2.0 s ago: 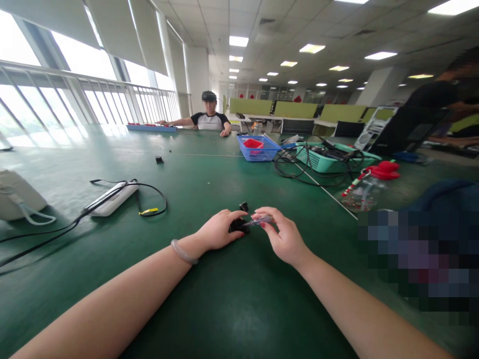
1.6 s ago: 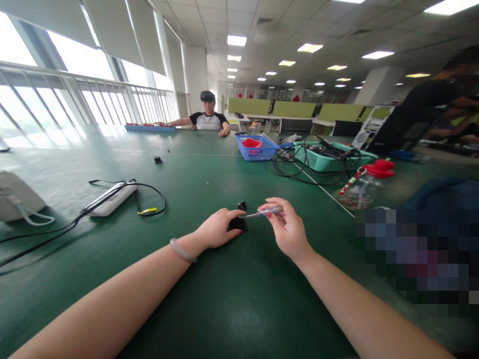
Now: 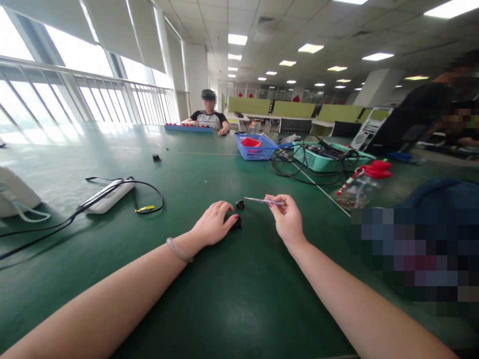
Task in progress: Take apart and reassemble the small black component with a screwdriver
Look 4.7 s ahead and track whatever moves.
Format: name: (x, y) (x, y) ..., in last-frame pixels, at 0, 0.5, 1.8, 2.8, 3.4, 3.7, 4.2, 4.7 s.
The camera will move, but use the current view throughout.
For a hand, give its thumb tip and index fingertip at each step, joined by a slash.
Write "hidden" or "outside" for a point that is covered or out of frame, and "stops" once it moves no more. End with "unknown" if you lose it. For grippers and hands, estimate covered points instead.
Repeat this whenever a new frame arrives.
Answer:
clear-handled screwdriver: (266, 201) (272, 204) (272, 209) (266, 212) stops
small black component body: (237, 222) (236, 223) (168, 235) (114, 233) (115, 233) (118, 234) (114, 236) (117, 233)
small black cap piece: (240, 204) (241, 217) hidden hidden hidden hidden hidden hidden
left hand: (237, 217)/(235, 211) (243, 233)/(245, 208) (175, 239)/(179, 233) (106, 212)/(108, 207) (107, 227)/(119, 217) (112, 232)/(123, 217) (113, 236)/(123, 223) (111, 234)/(124, 221)
right hand: (269, 202)/(273, 201) (282, 200)/(286, 196) (282, 202)/(285, 197) (274, 203)/(276, 198) stops

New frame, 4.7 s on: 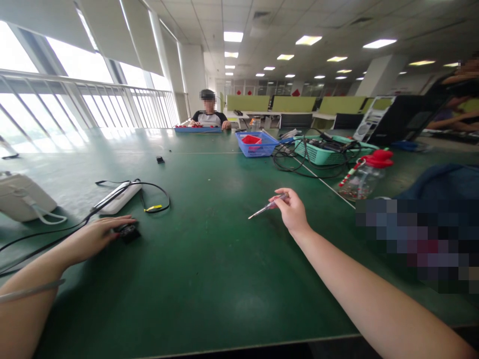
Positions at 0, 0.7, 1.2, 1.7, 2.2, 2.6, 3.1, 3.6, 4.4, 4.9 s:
clear-handled screwdriver: (268, 206) (269, 207) (269, 205) (268, 206) (268, 206) (267, 206) (265, 206) (234, 240) (254, 209) (251, 214)
small black component body: (129, 232) (131, 231) (126, 230) (128, 231) (128, 231) (128, 233) (138, 226) (211, 217) (231, 213) (231, 213)
left hand: (123, 233)/(134, 221) (145, 232)/(141, 222) (132, 230)/(139, 219) (137, 234)/(142, 219) (134, 233)/(141, 219) (136, 237)/(144, 223) (138, 233)/(142, 218) (213, 220)/(218, 211) (233, 218)/(237, 203) (234, 218)/(236, 205)
right hand: (274, 197)/(276, 193) (274, 197)/(276, 193) (275, 198)/(276, 193) (274, 198)/(275, 193) (274, 198)/(275, 194) (273, 198)/(275, 193) (266, 206)/(267, 190) (228, 257)/(231, 252) (252, 210)/(251, 209) (249, 216)/(249, 217)

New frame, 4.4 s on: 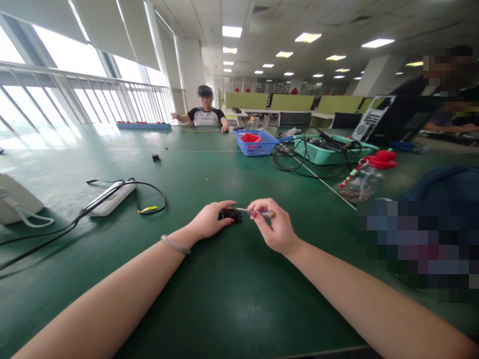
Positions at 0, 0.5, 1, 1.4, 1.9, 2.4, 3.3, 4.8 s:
clear-handled screwdriver: (256, 212) (253, 218) (247, 233) (243, 236) (243, 234) (243, 234) (243, 233) (239, 240)
right hand: (254, 214)/(253, 212) (251, 220)/(251, 221) (243, 238)/(244, 240) (243, 243)/(241, 244) (244, 242)/(242, 245) (243, 243)/(241, 245) (245, 242)/(243, 245) (238, 253)/(237, 250)

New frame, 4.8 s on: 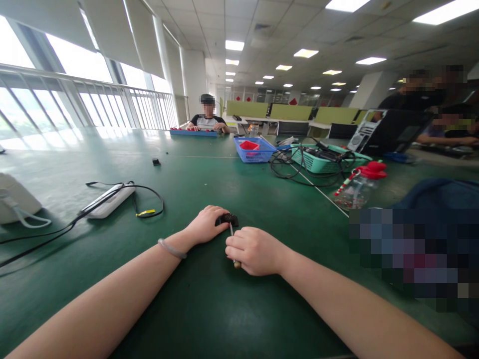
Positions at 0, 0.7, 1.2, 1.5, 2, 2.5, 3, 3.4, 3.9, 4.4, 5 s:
clear-handled screwdriver: (234, 245) (237, 242) (239, 239) (246, 230) (255, 211) stops
right hand: (232, 258)/(231, 255) (237, 255)/(235, 254) (238, 248)/(236, 250) (243, 235)/(243, 237) (257, 202)/(256, 206) (261, 201)/(262, 203) stops

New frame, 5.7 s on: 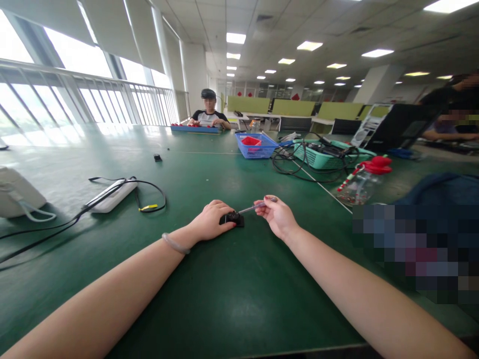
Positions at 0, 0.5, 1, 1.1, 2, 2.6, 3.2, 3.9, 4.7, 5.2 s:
clear-handled screwdriver: (257, 206) (257, 207) (257, 207) (257, 207) (259, 210) (259, 206) (256, 206) (251, 218) (253, 213) (252, 211)
right hand: (262, 197)/(265, 199) (264, 197)/(268, 198) (262, 199)/(265, 200) (262, 198)/(266, 199) (264, 196)/(269, 200) (261, 201)/(262, 203) (256, 201)/(258, 202) (248, 221)/(247, 218) (250, 216)/(248, 214) (250, 211)/(249, 211)

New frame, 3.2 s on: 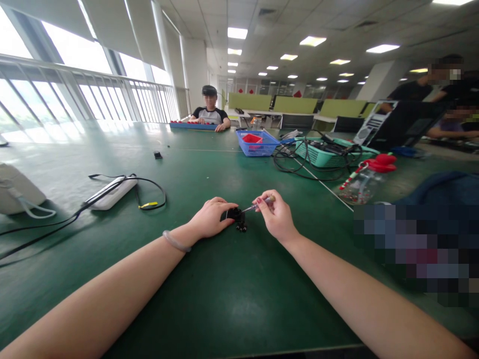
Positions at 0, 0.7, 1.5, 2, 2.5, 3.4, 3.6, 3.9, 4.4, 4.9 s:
clear-handled screwdriver: (258, 204) (253, 216) (255, 211) (254, 209) (267, 199) (267, 204) (267, 204) (266, 203) (264, 205) (263, 205)
small black component body: (234, 213) (234, 213) (234, 213) (233, 213) (234, 212) (236, 223) (239, 225) (243, 225) (184, 239) (100, 230)
left hand: (234, 220)/(239, 206) (236, 221)/(238, 206) (235, 220)/(238, 207) (235, 218)/(236, 206) (227, 205)/(232, 195) (245, 229)/(251, 212) (248, 237)/(253, 221) (249, 229)/(252, 222) (191, 243)/(198, 234) (98, 217)/(102, 211)
right hand: (259, 199)/(261, 200) (250, 219)/(249, 216) (253, 214)/(250, 212) (252, 209)/(251, 209) (269, 194)/(267, 194) (273, 189)/(274, 193) (274, 190)/(273, 193) (271, 192)/(272, 194) stops

